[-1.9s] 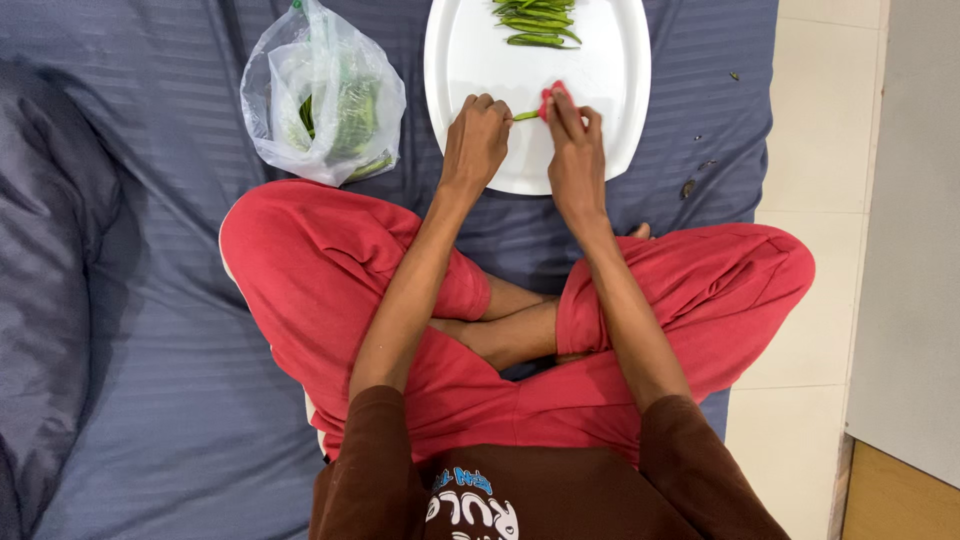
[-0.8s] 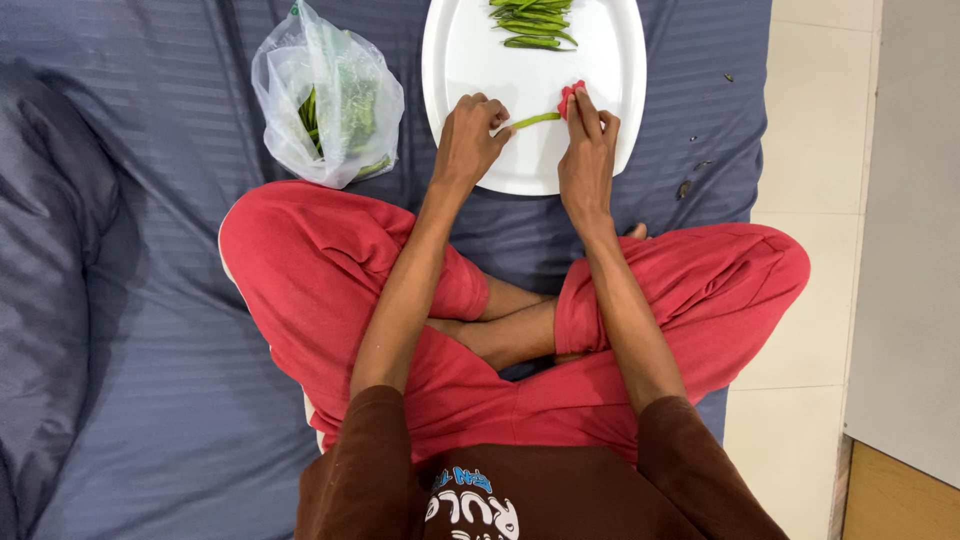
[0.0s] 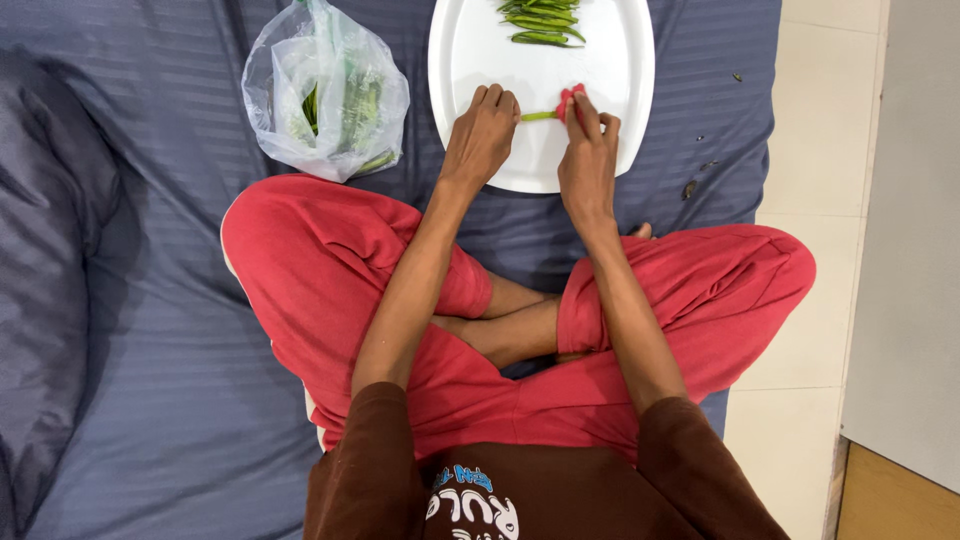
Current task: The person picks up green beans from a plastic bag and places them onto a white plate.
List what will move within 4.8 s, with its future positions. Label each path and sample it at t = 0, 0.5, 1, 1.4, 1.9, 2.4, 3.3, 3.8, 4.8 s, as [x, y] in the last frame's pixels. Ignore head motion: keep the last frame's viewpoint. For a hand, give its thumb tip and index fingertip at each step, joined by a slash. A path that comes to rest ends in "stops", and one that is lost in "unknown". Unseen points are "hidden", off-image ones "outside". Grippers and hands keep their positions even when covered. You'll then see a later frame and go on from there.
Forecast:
small red cloth: [569, 102] [545, 100] [555, 103] [557, 94] [558, 100] [552, 100] [582, 96] [546, 106] [555, 102]
right hand: [582, 143]/[570, 100] [561, 140]/[548, 101] [571, 140]/[557, 103] [573, 142]/[561, 94] [576, 148]/[562, 101] [573, 150]/[554, 100] [595, 145]/[588, 93] [565, 151]/[552, 111] [574, 142]/[558, 102]

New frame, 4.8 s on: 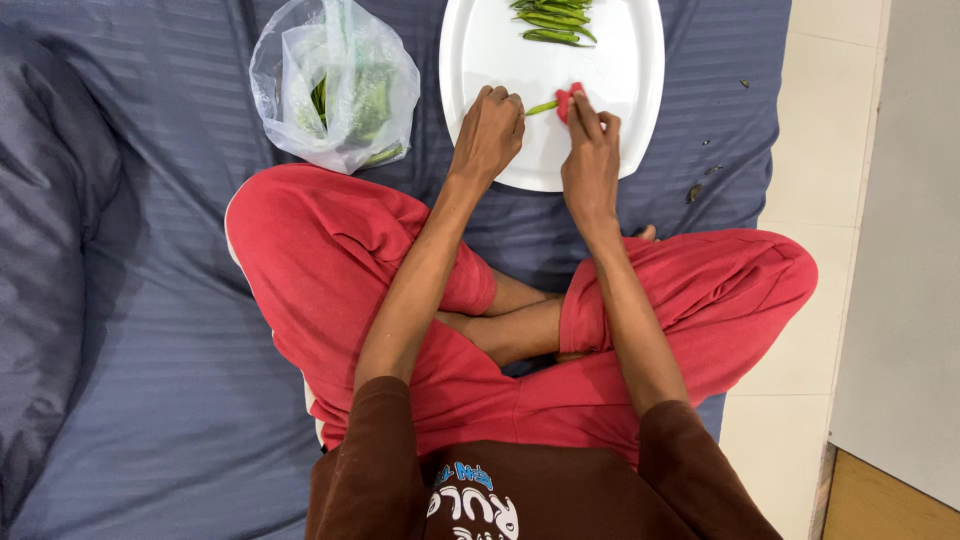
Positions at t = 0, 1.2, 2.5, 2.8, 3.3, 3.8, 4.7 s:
small red cloth: [567, 102] [582, 100] [547, 104] [584, 99] [588, 99] [556, 95] [539, 104]
green bean: [543, 108] [549, 114] [536, 110] [542, 109] [533, 137] [540, 119] [558, 102]
left hand: [517, 112]/[513, 118] [520, 117]/[520, 109] [517, 114]/[518, 114] [509, 117]/[506, 118] [522, 115]/[533, 108] [522, 116]/[519, 113] [519, 114]/[516, 115]
right hand: [585, 142]/[570, 102] [596, 148]/[590, 98] [571, 146]/[553, 102] [599, 142]/[590, 95] [601, 145]/[594, 96] [573, 138]/[562, 97] [566, 153]/[539, 106]

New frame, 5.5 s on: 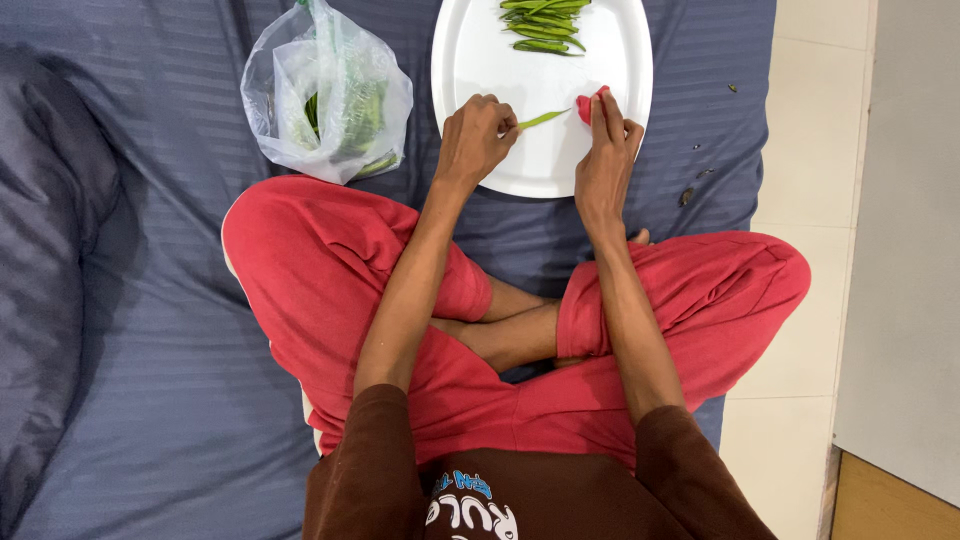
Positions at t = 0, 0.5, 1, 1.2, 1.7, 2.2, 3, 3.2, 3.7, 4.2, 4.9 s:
small red cloth: [590, 105] [527, 116] [575, 102] [526, 117] [567, 106] [528, 117] [553, 109] [529, 122] [585, 107] [586, 111] [534, 119]
green bean: [542, 118] [549, 113] [540, 121] [552, 114] [535, 122] [551, 110] [531, 121] [555, 118] [539, 125] [543, 145] [554, 121]
left hand: [513, 129]/[508, 129] [517, 127]/[510, 123] [510, 128]/[510, 128] [515, 130]/[511, 126] [506, 125]/[505, 126] [512, 122]/[508, 121] [512, 127]/[504, 132] [521, 130]/[510, 134] [510, 140]/[504, 139] [520, 135]/[548, 125] [513, 120]/[512, 119]
right hand: [603, 149]/[599, 98] [547, 155]/[529, 118] [586, 144]/[582, 99] [547, 152]/[527, 117] [584, 144]/[572, 105] [550, 150]/[532, 118] [573, 147]/[559, 107] [553, 160]/[530, 119] [600, 145]/[594, 102] [598, 151]/[591, 107] [554, 158]/[534, 119]

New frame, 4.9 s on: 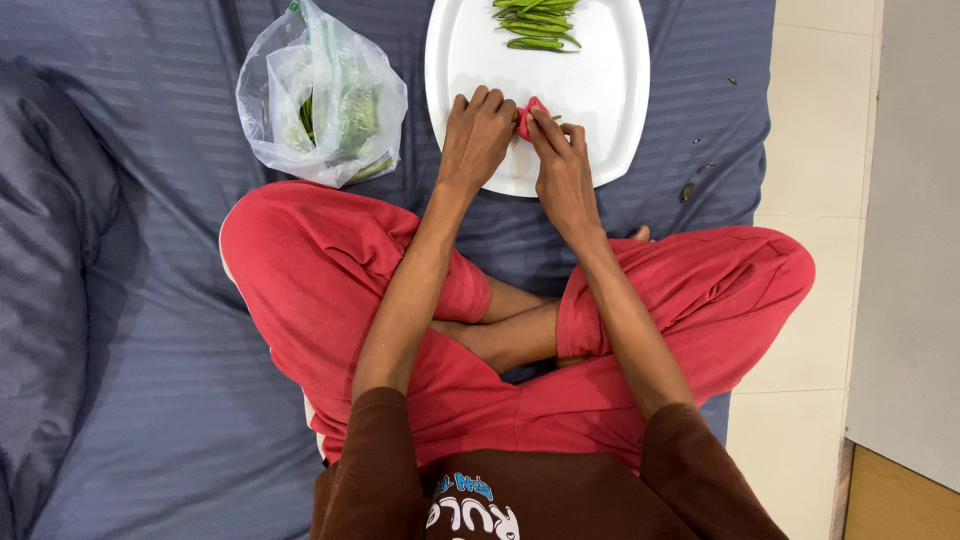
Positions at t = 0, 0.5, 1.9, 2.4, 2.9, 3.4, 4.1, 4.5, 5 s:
small red cloth: [530, 117] [578, 106] [527, 115] [574, 102] [527, 116] [579, 100] stops
green bean: [550, 118] [538, 120] [549, 109] [533, 120] [517, 127] [544, 51] stops
left hand: [509, 118]/[508, 118] [510, 127]/[504, 129] [516, 124]/[511, 123] [506, 132]/[506, 120] [505, 127]/[500, 127] [510, 49]/[503, 58] [307, 65]/[301, 73] [370, 130]/[331, 64] [337, 105]/[328, 91]
right hand: [551, 156]/[530, 117] [593, 150]/[585, 103] [552, 152]/[532, 112] [592, 150]/[583, 98] [556, 152]/[535, 113] [593, 142]/[586, 98] [581, 133]/[587, 93] stops

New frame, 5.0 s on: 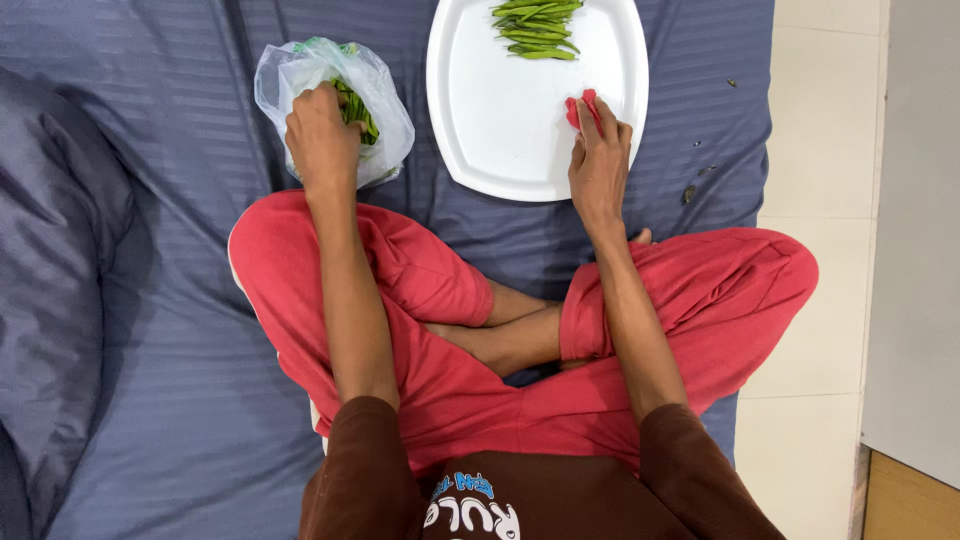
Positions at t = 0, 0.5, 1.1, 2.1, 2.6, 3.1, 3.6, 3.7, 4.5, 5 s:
small red cloth: [579, 108] [580, 110] [580, 110] [548, 120] [548, 116] [551, 120] [550, 120] [537, 124] [589, 115] [574, 105]
green bean: hidden [335, 93] [462, 93] [534, 134] [532, 128] [533, 129] [534, 130] [557, 120] [533, 128] [536, 129]
left hand: [342, 117]/[333, 104] [333, 97]/[322, 84] [440, 80]/[438, 76] [520, 133]/[516, 134] [512, 132]/[511, 133] [518, 131]/[514, 133] [516, 135]/[512, 137] [514, 136]/[514, 134] [538, 153]/[523, 151] [523, 130]/[521, 118]
right hand: [581, 143]/[583, 104] [580, 145]/[581, 104] [583, 146]/[583, 104] [568, 155]/[553, 118] [565, 150]/[557, 115] [575, 160]/[563, 119] [568, 154]/[555, 115] [551, 158]/[535, 125] [600, 146]/[596, 110] [587, 137]/[582, 99]

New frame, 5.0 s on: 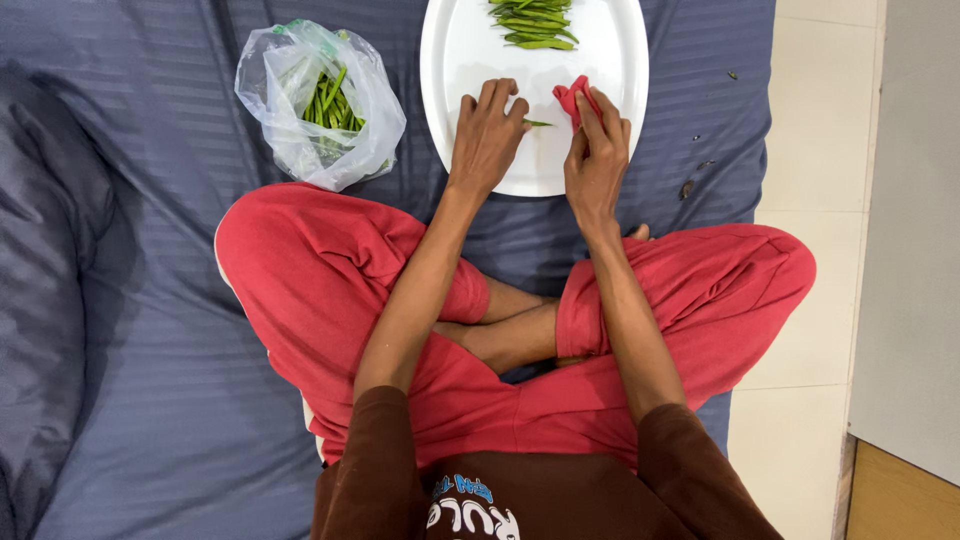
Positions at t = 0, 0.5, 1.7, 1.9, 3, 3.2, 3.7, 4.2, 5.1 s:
small red cloth: [573, 99] [546, 114] [528, 109] [533, 107] [540, 112] [573, 110] [534, 117] [581, 105] [576, 105]
left hand: [520, 124]/[519, 111] [514, 125]/[509, 119] [517, 121]/[510, 121] [513, 121]/[510, 123] [515, 120]/[509, 118] [511, 117]/[508, 119] [519, 120]/[511, 116] [525, 13]/[523, 8] [328, 59]/[316, 41]
right hand: [586, 132]/[581, 92] [563, 138]/[557, 98] [548, 142]/[535, 109] [557, 140]/[542, 105] [559, 143]/[550, 111] [586, 142]/[582, 106] [550, 151]/[538, 116] [590, 140]/[590, 101] [580, 140]/[578, 98]

